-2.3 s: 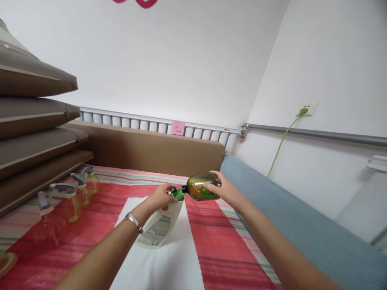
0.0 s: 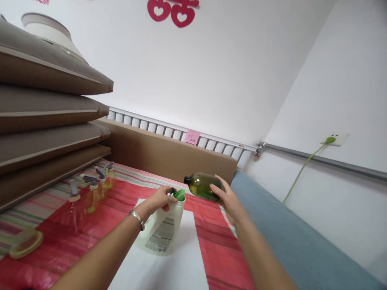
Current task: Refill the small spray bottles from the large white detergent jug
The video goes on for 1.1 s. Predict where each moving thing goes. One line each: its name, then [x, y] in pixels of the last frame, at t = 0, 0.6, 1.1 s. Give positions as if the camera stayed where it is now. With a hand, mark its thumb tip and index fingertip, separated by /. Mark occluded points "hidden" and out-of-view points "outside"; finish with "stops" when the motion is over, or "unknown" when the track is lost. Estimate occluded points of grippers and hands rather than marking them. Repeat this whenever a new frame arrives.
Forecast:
dark green bottle: [204, 186] [178, 278] [156, 278]
black pump head with white tube: [171, 192] [146, 196] [128, 213]
left hand: [178, 200]/[179, 193] [160, 184]/[158, 179] [137, 192]/[136, 184]
right hand: [212, 184]/[214, 174] [192, 273]/[181, 271] [174, 275]/[163, 267]

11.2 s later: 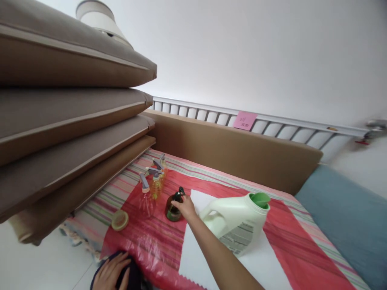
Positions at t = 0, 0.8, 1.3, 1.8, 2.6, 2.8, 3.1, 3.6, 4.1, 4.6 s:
dark green bottle: [174, 209] [171, 227] [175, 226] [176, 227] [173, 229] [172, 230] [166, 234] [170, 241] [137, 251] [125, 253]
black pump head with white tube: [180, 193] [179, 210] [178, 216] [189, 204] [219, 240] [218, 243] [233, 257] outside [188, 250] [169, 224]
left hand: [129, 273]/[131, 261] [138, 265]/[140, 248] [180, 233]/[173, 212] [182, 236]/[173, 214] [177, 238]/[167, 213] [179, 240]/[168, 214] [174, 240]/[155, 215] [176, 248]/[158, 220] [144, 256]/[126, 231] [132, 257]/[117, 234]
right hand: [173, 202]/[177, 195] [172, 215]/[175, 211] [173, 223]/[175, 216] [185, 206]/[186, 200] [220, 233]/[212, 227] [220, 236]/[212, 230] [234, 249]/[227, 244] [263, 277]/[252, 271] [186, 238]/[185, 241] [170, 213]/[168, 218]

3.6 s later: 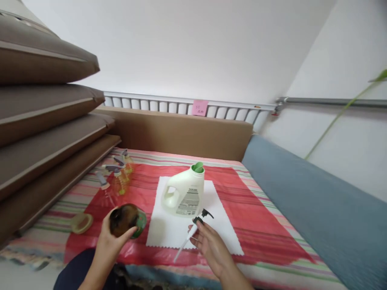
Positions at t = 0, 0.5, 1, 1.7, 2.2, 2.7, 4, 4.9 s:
dark green bottle: [128, 222] [98, 241] [87, 247] [147, 234] [207, 228] [214, 220] stops
black pump head with white tube: [194, 228] [145, 223] [133, 211] [137, 208] stops
left hand: [133, 224]/[117, 208] [103, 242]/[83, 228] [90, 247]/[73, 234] [152, 242]/[140, 218] [211, 237]/[206, 213] [218, 227]/[212, 205] unknown
right hand: [197, 220]/[194, 220] [145, 216]/[147, 219] [136, 201]/[135, 207] [171, 251]/[172, 229] [209, 239]/[213, 215] [216, 223]/[218, 207] [231, 208]/[217, 233] [269, 221]/[238, 232]

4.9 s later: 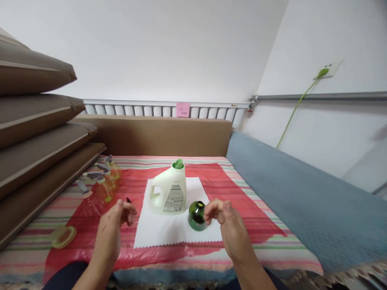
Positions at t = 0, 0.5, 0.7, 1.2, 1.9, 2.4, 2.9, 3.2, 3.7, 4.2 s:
dark green bottle: [198, 216] [198, 216] [198, 216] [198, 216] [198, 216] [171, 227] [158, 223] stops
left hand: [122, 202]/[134, 210] [90, 183]/[109, 209] unknown
right hand: [226, 200]/[206, 215] [230, 179]/[219, 202] [209, 170]/[211, 191] [207, 178]/[208, 197] [198, 208]/[198, 203] [169, 225]/[167, 215] [157, 222]/[158, 209] [183, 211]/[179, 214] [212, 201]/[207, 223] [214, 198]/[208, 221]

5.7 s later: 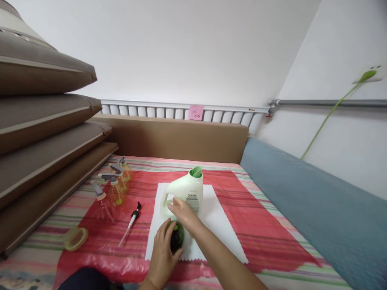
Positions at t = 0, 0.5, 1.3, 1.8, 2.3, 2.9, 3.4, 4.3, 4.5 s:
dark green bottle: [176, 237] [176, 237] [171, 223] stops
large white detergent jug: [184, 196] [190, 196] [251, 237] [251, 253] [238, 254] [235, 244] [234, 241] [233, 237] [232, 236]
left hand: [177, 248]/[176, 223] [177, 243]/[173, 222] [174, 233]/[169, 211] [178, 237]/[170, 212] stops
right hand: [169, 204]/[169, 200] [174, 181]/[170, 188] [253, 220]/[248, 224] [262, 249]/[284, 274] [229, 239]/[232, 239] [220, 229]/[223, 225] [218, 226]/[222, 219] [215, 223]/[219, 215] [214, 222]/[218, 214]

